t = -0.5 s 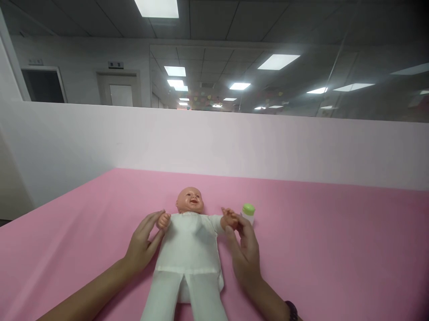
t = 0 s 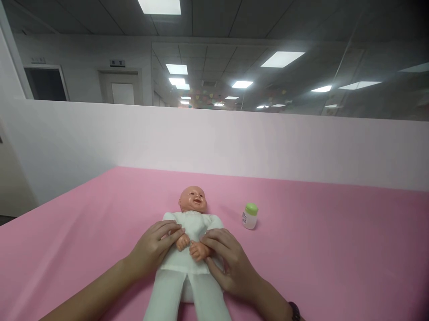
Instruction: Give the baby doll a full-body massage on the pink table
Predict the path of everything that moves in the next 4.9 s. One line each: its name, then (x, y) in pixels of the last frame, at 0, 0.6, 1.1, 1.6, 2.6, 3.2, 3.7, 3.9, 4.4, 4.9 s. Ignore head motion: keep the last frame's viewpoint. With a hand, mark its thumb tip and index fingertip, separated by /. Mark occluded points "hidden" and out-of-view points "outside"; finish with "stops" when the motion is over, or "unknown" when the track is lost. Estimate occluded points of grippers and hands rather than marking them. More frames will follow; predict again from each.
left hand: (172, 239)/(184, 231) (158, 217)/(158, 205) (143, 217)/(139, 215) (142, 220)/(138, 214) (145, 214)/(142, 216) (152, 208)/(148, 204) (171, 234)/(175, 218) (171, 239)/(182, 225) (167, 232)/(174, 216) (150, 212)/(145, 207)
right hand: (211, 256)/(200, 245) (238, 220)/(237, 209) (257, 217)/(256, 213) (259, 225)/(258, 222) (253, 222)/(255, 224) (250, 217)/(253, 215) (213, 241)/(213, 225) (208, 251)/(198, 237) (215, 243)/(209, 225) (248, 214)/(251, 211)

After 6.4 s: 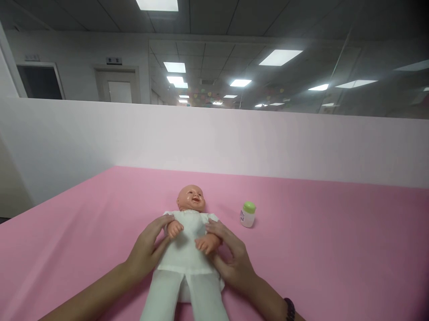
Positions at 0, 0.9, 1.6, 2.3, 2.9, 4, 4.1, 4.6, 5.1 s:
left hand: (169, 235)/(173, 219) (148, 212)/(144, 203) (141, 222)/(130, 221) (170, 239)/(182, 226) (163, 226)/(165, 211) (140, 226)/(132, 219) (140, 225)/(134, 217) (156, 214)/(154, 202) (169, 238)/(181, 225)
right hand: (213, 248)/(208, 230) (253, 218)/(254, 210) (255, 228)/(262, 229) (207, 250)/(197, 234) (215, 235)/(212, 218) (258, 228)/(265, 230) (258, 227)/(265, 229) (234, 222)/(237, 210) (210, 259)/(196, 244)

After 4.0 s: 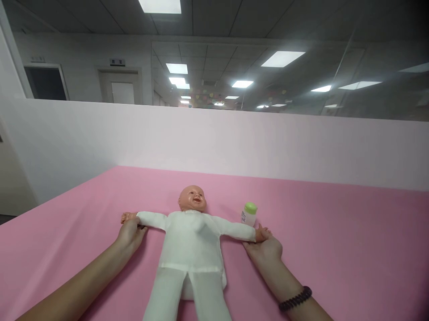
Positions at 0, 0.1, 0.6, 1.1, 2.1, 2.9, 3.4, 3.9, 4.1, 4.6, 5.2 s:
left hand: (142, 225)/(135, 218) (143, 224)/(137, 216) (159, 213)/(157, 201) (172, 237)/(183, 225) (142, 220)/(140, 213) (162, 219)/(161, 206) (173, 239)/(182, 226) (156, 211)/(152, 200) (145, 213)/(140, 207) (142, 211)/(141, 209) (131, 215)/(137, 217)
right hand: (259, 229)/(267, 231) (259, 228)/(267, 230) (236, 222)/(239, 211) (212, 258)/(199, 243) (257, 225)/(257, 223) (229, 230)/(229, 215) (213, 258)/(197, 244) (237, 220)/(237, 211) (255, 216)/(255, 213) (253, 224)/(256, 222) (254, 225)/(256, 221)

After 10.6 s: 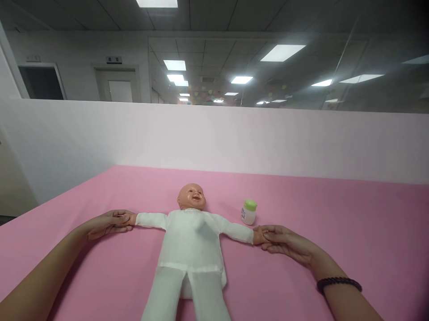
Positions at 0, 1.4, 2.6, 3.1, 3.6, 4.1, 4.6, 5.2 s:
left hand: (129, 218)/(136, 216) (131, 216)/(135, 218) (131, 222)/(136, 221) (129, 229)/(136, 223) (131, 227)/(135, 224) (142, 205)/(145, 206) (154, 204)/(148, 198) (163, 207)/(160, 196)
right hand: (263, 235)/(255, 232) (260, 233)/(256, 234) (257, 228)/(252, 218) (254, 212)/(249, 206) (248, 210)/(250, 209) (244, 211)/(258, 205) (233, 209)/(242, 201) (224, 211)/(229, 201)

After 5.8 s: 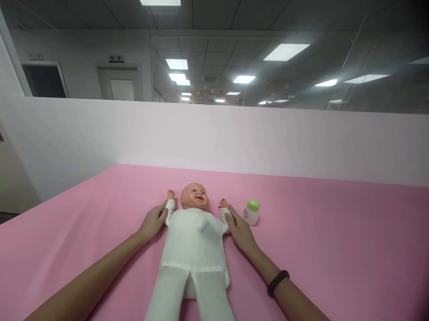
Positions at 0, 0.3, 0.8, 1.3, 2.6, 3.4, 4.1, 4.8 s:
left hand: (169, 208)/(173, 206) (168, 208)/(172, 212) (165, 205)/(160, 197) (155, 227)/(160, 216) (150, 241)/(161, 235) (165, 206)/(160, 196) (168, 209)/(171, 208) (166, 207)/(163, 197)
right hand: (226, 212)/(227, 203) (225, 213)/(226, 206) (234, 206)/(233, 201) (240, 233)/(233, 211) (243, 254)/(233, 237) (231, 207)/(233, 205) (226, 211)/(226, 208) (232, 211)/(231, 199)

